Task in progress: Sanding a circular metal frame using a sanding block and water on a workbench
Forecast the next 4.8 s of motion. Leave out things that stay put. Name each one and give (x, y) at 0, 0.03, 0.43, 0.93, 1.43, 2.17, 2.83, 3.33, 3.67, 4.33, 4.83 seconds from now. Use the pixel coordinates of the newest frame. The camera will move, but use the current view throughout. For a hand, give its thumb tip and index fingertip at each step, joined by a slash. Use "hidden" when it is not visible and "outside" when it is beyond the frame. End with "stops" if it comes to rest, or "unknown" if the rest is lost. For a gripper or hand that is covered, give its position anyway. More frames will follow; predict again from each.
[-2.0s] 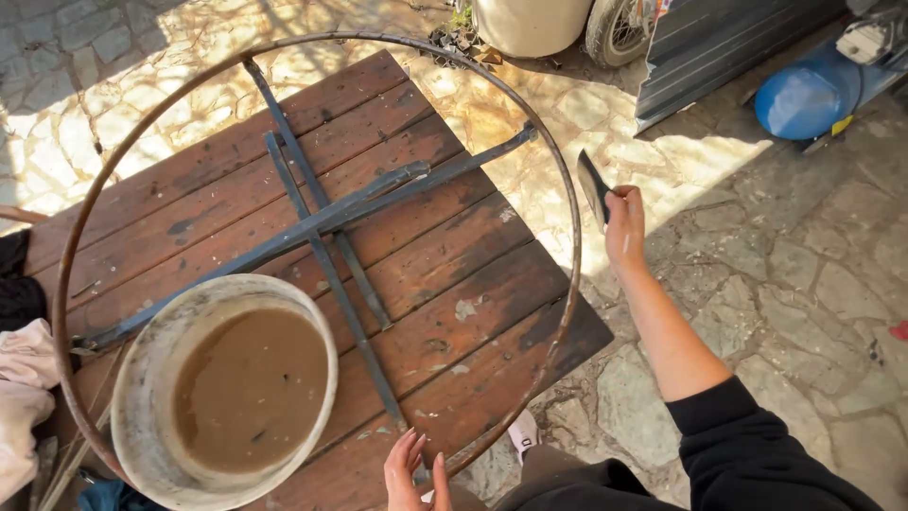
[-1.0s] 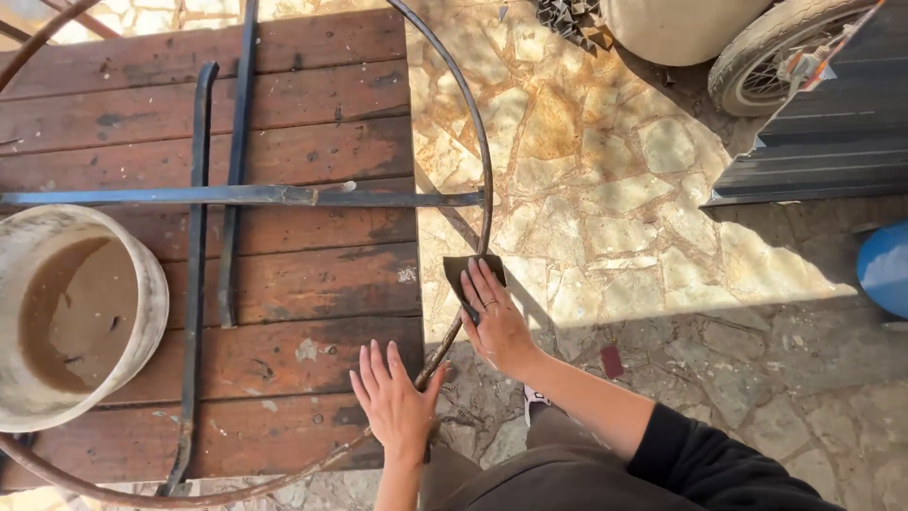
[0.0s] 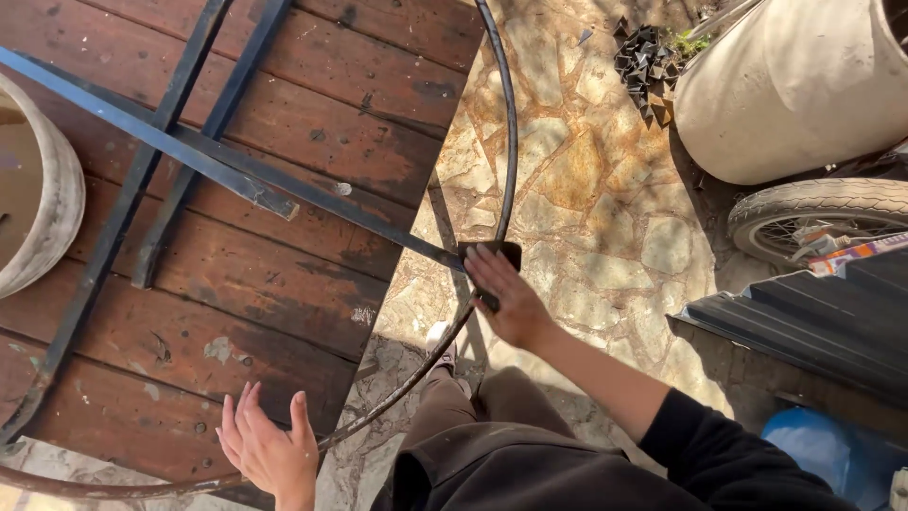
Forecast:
dark sandpaper sheet: (491, 268) (496, 240) (498, 259) (524, 196) (502, 256) (504, 241) (521, 201) (492, 311) (494, 312) (491, 298) (503, 241)
left hand: (299, 392)/(260, 386) (297, 389)/(258, 386) (359, 364)/(311, 363) (351, 353)/(305, 371) (352, 354)/(306, 372) (350, 355)/(305, 373) (356, 357)/(301, 377) (355, 360)/(298, 379) (353, 360)/(299, 378) (349, 360)/(299, 378) (340, 356)/(300, 369)
right hand: (468, 292)/(465, 256) (476, 269)/(473, 232) (490, 298)/(474, 267) (504, 239)/(498, 205) (490, 291)/(477, 273) (482, 262)/(490, 245) (500, 232)/(502, 214) (480, 341)/(464, 325) (483, 334)/(465, 314) (468, 327)/(458, 300) (479, 258)/(479, 232)

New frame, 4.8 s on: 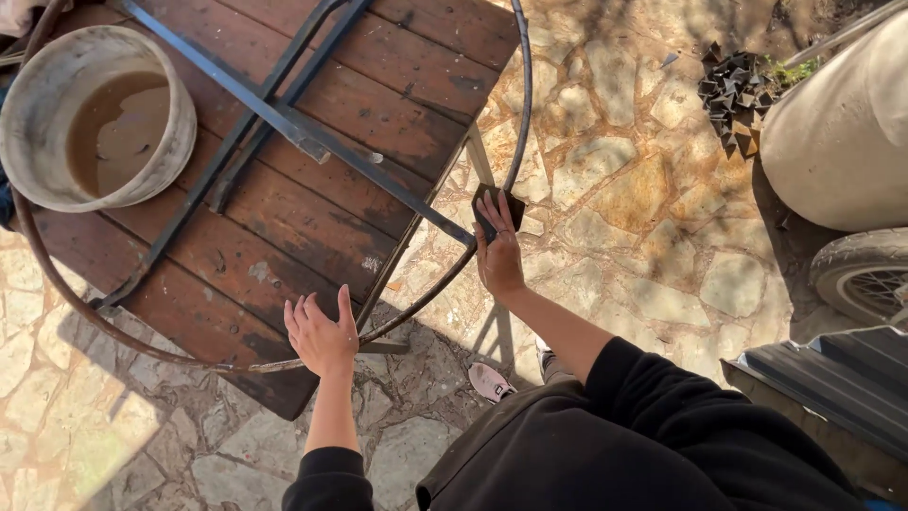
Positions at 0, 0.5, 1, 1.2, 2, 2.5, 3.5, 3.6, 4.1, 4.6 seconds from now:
dark sandpaper sheet: (497, 212) (474, 247) (493, 207) (482, 239) (514, 160) (497, 217) (525, 140) (529, 127) (527, 69) (529, 127)
right hand: (473, 224)/(476, 200) (443, 266)/(449, 238) (475, 214)/(492, 186) (460, 242)/(486, 219) (496, 168)/(519, 142) (480, 257)/(472, 218) (516, 176)/(501, 149) (522, 159)/(506, 135) (514, 99)/(502, 77) (503, 161)/(530, 153)

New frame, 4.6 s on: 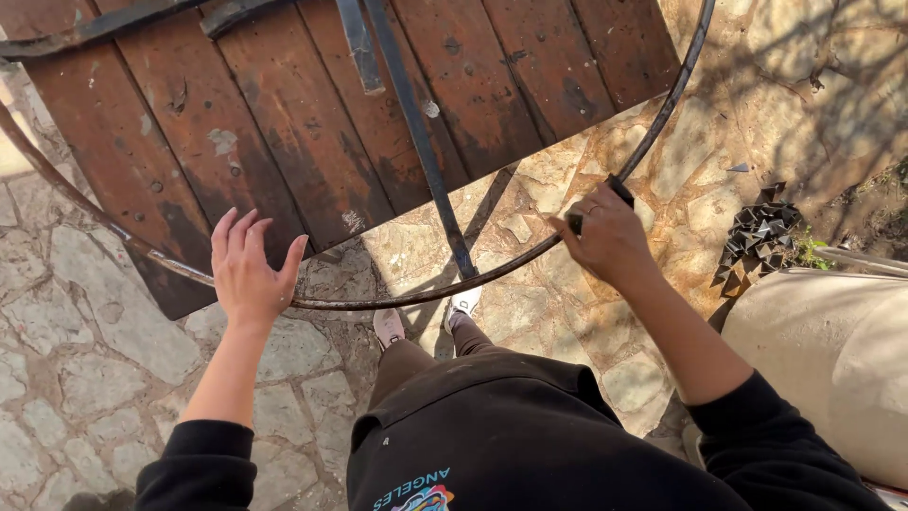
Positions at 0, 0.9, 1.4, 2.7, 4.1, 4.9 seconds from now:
dark sandpaper sheet: (599, 204) (525, 252) (502, 251) (560, 219) (509, 277) (512, 272)
right hand: (549, 221)/(577, 224) (493, 252)/(525, 272) (482, 251)/(510, 260) (590, 219)/(564, 217) (555, 274)/(529, 266) (545, 254)/(531, 259)

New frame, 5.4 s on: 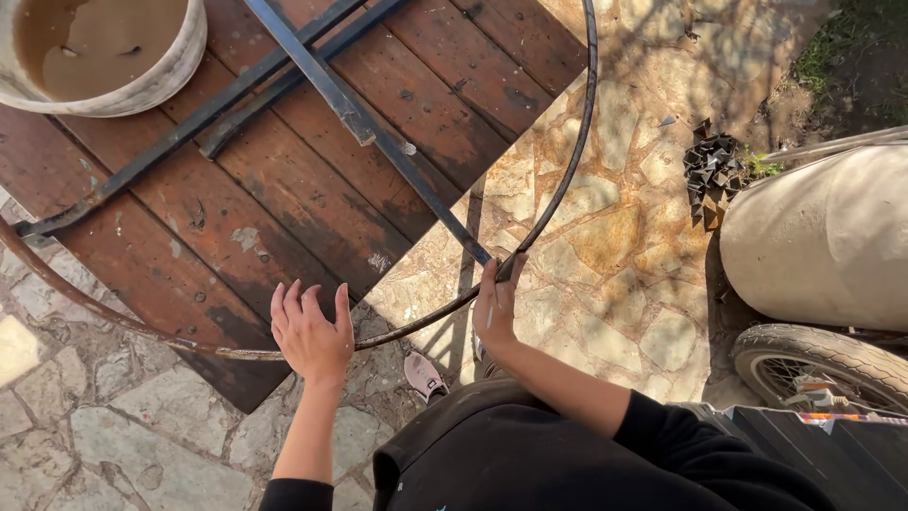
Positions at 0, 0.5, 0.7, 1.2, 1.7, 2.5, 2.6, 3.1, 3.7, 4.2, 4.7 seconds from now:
dark sandpaper sheet: (505, 270) (486, 291) (519, 258) (503, 283) (515, 273) (477, 298) (468, 306) (514, 270) (520, 264) (518, 282) (512, 281)
right hand: (493, 258)/(519, 258) (467, 296)/(498, 274) (490, 260)/(521, 241) (476, 299)/(491, 265) (488, 288)/(499, 259) (454, 311)/(461, 297) (442, 319)/(452, 306) (487, 283)/(494, 260) (496, 273)/(515, 249) (543, 266)/(522, 267) (544, 267)/(523, 264)

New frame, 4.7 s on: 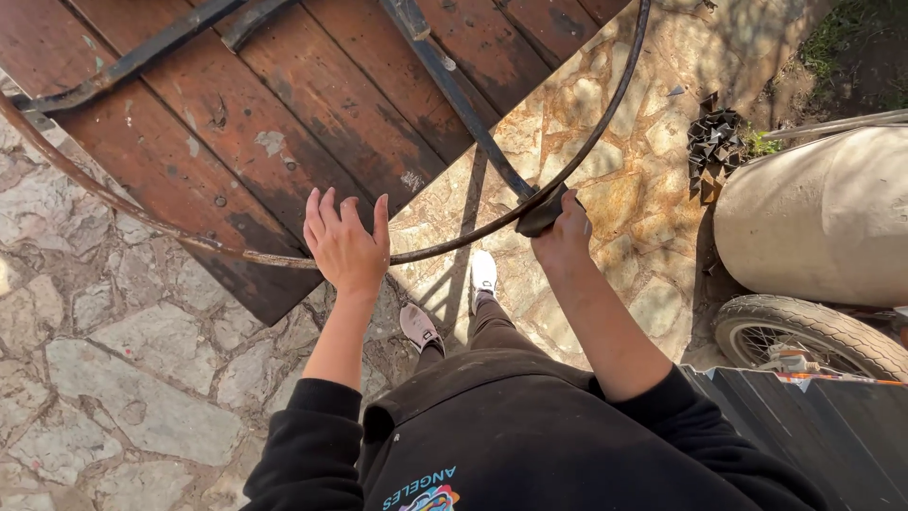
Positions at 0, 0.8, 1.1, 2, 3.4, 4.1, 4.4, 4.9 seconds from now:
dark sandpaper sheet: (542, 212) (521, 236) (511, 226) (549, 200) (494, 213) (475, 221) (475, 219) (490, 219)
right hand: (577, 199)/(555, 195) (552, 214)/(530, 208) (545, 218)/(524, 206) (535, 209)/(531, 187) (473, 219)/(510, 220) (458, 221)/(507, 236) (459, 222)/(505, 236) (480, 228)/(528, 245)

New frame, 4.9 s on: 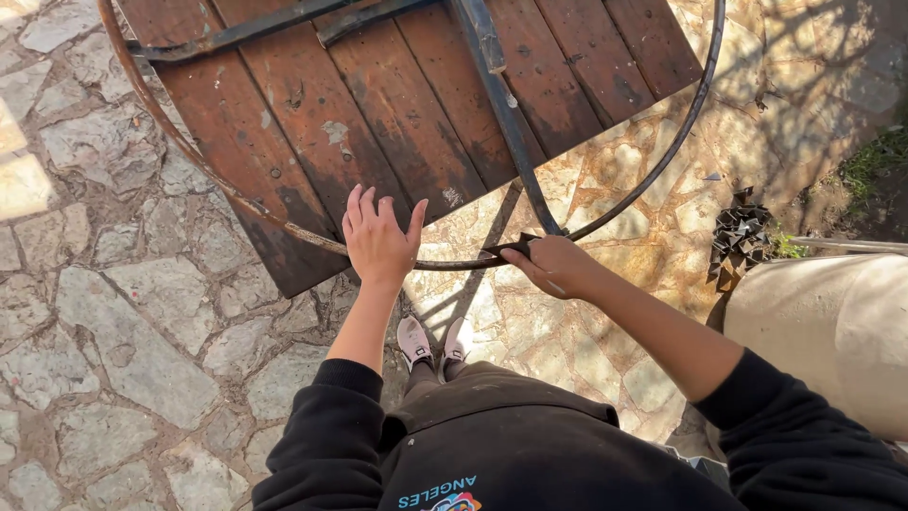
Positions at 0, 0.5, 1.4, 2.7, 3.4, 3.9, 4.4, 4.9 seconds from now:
dark sandpaper sheet: (515, 248) (493, 249) outside outside (531, 247) (477, 265) (539, 251) (507, 265)
left hand: (425, 205)/(389, 203) (425, 206)/(390, 205) (346, 200)/(330, 182) (360, 199)/(342, 178) (355, 202)/(336, 186) stops
right hand: (503, 254)/(544, 282) (487, 241)/(522, 272) outside outside (483, 250)/(519, 228) (430, 277)/(462, 246) (504, 250)/(543, 234) (476, 261)/(520, 256)

